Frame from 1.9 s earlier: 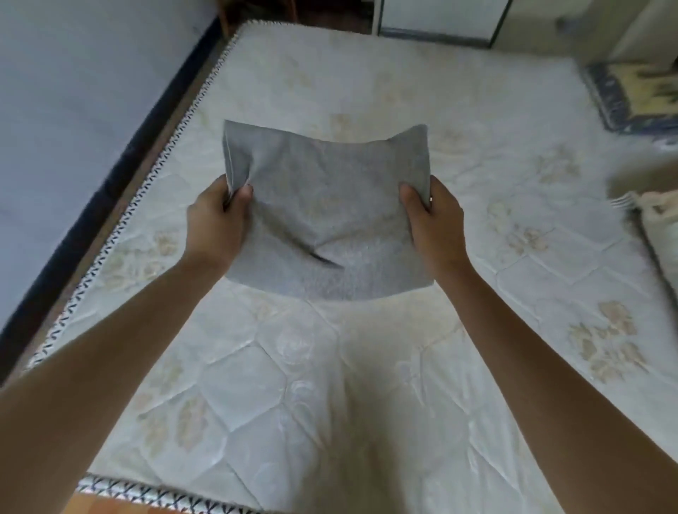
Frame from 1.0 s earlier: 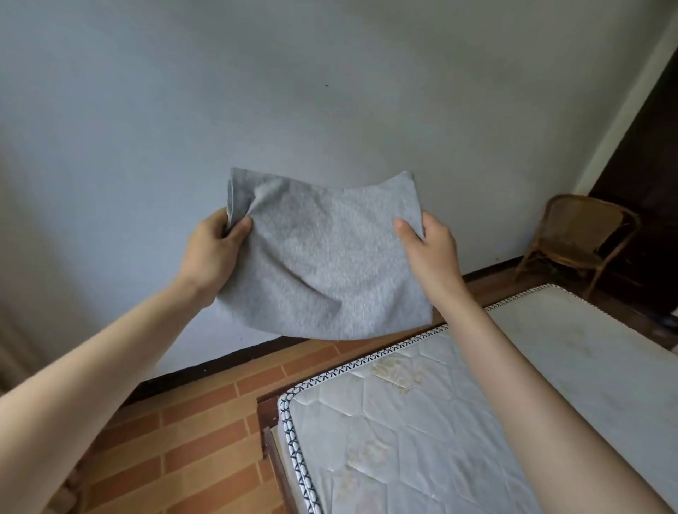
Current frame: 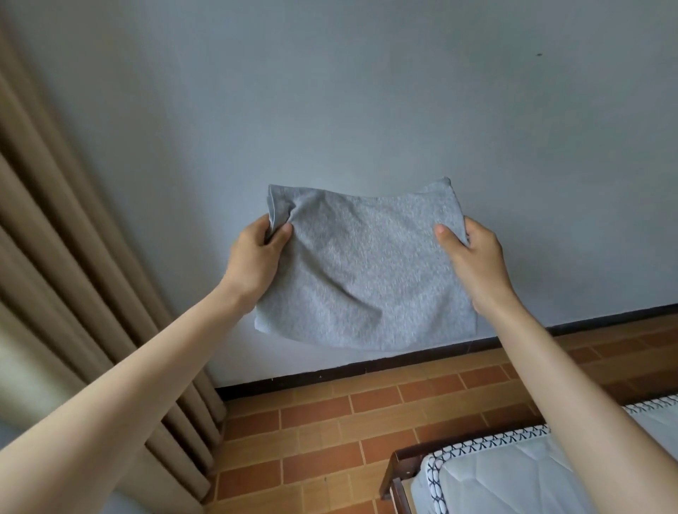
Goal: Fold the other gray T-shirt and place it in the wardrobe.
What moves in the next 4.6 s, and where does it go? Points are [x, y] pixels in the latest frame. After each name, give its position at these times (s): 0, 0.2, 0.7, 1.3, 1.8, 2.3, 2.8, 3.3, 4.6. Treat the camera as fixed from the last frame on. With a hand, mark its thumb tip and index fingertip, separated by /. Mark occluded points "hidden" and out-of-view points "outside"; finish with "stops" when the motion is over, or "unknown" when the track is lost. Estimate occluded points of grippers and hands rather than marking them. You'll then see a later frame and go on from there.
folded gray T-shirt: [366, 269] [386, 229] [473, 202] [563, 194] outside outside outside outside outside
left hand: [287, 221]/[284, 240] [325, 186]/[315, 205] [430, 163]/[426, 177] [544, 164]/[530, 172] [662, 165]/[647, 176] outside outside outside outside
right hand: [437, 225]/[436, 242] [449, 197]/[446, 211] [532, 185]/[530, 202] [628, 183]/[625, 190] outside outside outside outside outside

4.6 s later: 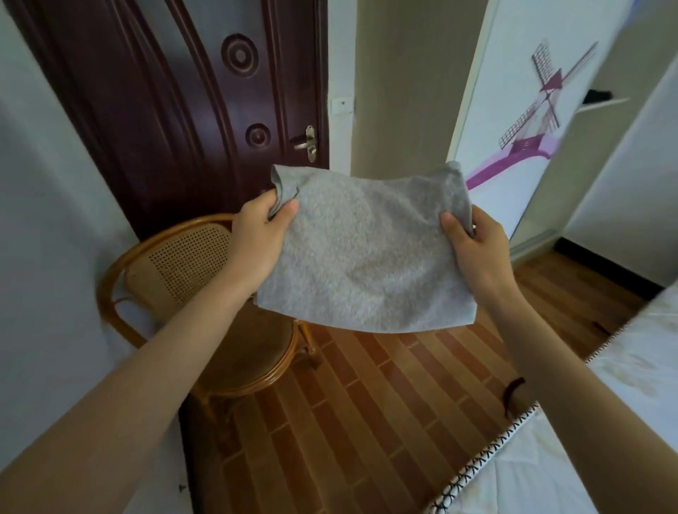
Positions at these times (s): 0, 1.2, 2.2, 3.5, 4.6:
folded gray T-shirt: [369, 251] [571, 148] [670, 123] [666, 83] [611, 67]
left hand: [293, 197]/[298, 206] [543, 110]/[539, 119] [658, 91]/[654, 100] [649, 65]/[638, 75] [590, 58]/[589, 59]
right hand: [446, 209]/[438, 216] [642, 135]/[635, 145] outside outside [618, 56]/[615, 60]

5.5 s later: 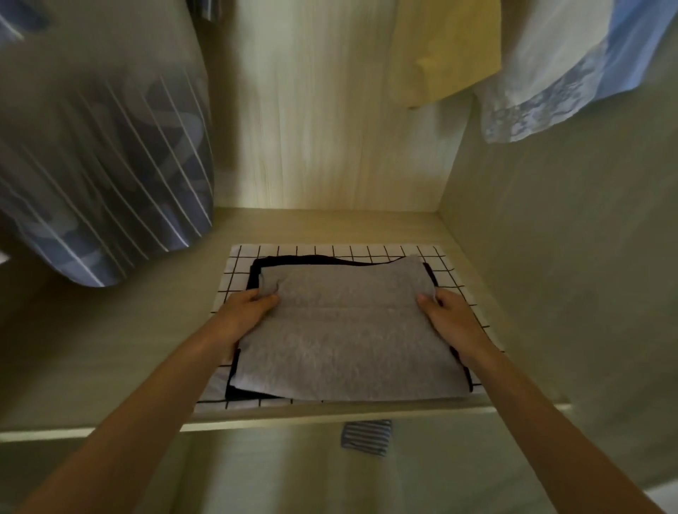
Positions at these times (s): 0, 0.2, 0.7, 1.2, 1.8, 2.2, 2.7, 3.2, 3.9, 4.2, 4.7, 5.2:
folded gray T-shirt: [347, 331] [346, 329] [345, 318] [345, 318] stops
left hand: [282, 297]/[282, 300] [297, 274]/[295, 293] [287, 260]/[291, 265] [284, 265]/[287, 279] [283, 338]/[267, 323] [347, 312]/[346, 287] [322, 307]/[301, 279] [309, 271]/[297, 252] [308, 307]/[297, 276] [291, 337]/[285, 317] [144, 425]/[177, 387] outside
right hand: [417, 293]/[410, 300] [406, 279]/[409, 296] [405, 271]/[401, 268] [419, 283]/[414, 296] [416, 321]/[425, 336] [348, 315]/[350, 287] [387, 306]/[398, 278] [382, 268]/[387, 253] [383, 308]/[392, 277] [381, 332]/[383, 319] [331, 358]/[305, 348] [24, 367]/[17, 388]

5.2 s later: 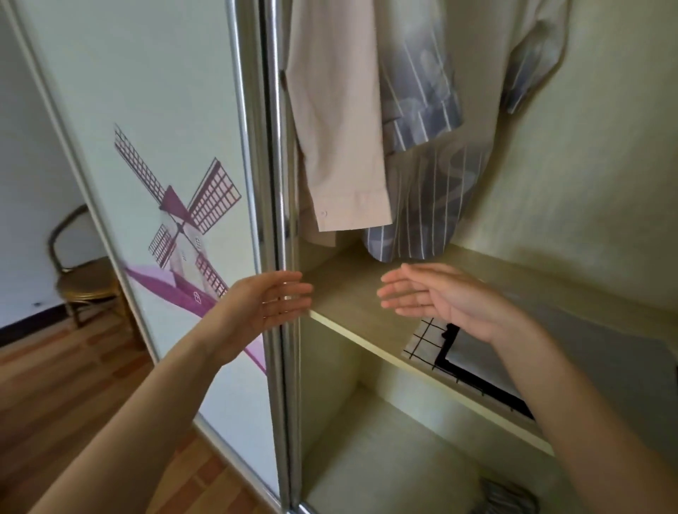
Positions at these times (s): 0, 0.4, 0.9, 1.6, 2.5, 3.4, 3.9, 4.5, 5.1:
sliding wardrobe door with small windmill print: [286, 254] [286, 254] [285, 212] [298, 225] [367, 239] [506, 286] [607, 303] outside outside
left hand: [281, 271]/[302, 277] [291, 269]/[276, 243] [308, 277]/[278, 244] [327, 285]/[315, 262] [441, 320]/[445, 309] outside outside outside outside
right hand: [399, 269]/[382, 280] [305, 224]/[303, 216] [280, 223]/[280, 221] [319, 239]/[323, 235] [430, 289]/[445, 274] outside outside outside outside

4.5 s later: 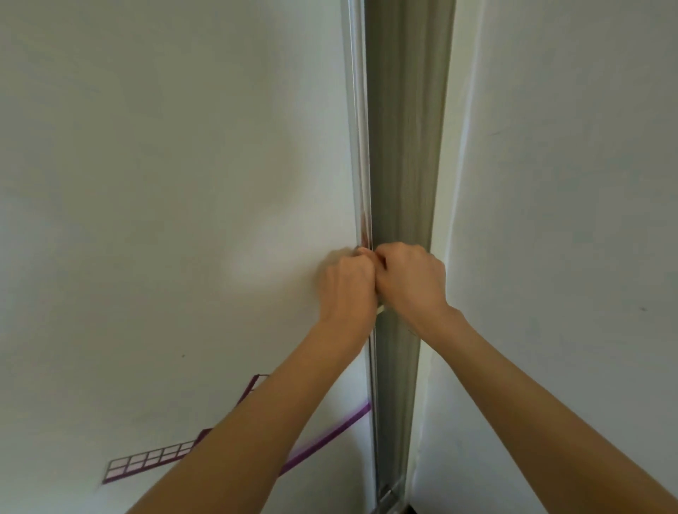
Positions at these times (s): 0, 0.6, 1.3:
sliding wardrobe door with small windmill print: [201, 254] [255, 236] [249, 262]
left hand: [355, 264]/[358, 259] [383, 250]/[388, 243] [406, 281]/[400, 289]
right hand: [363, 242]/[379, 274] [395, 225]/[413, 257] [396, 261]/[395, 283]

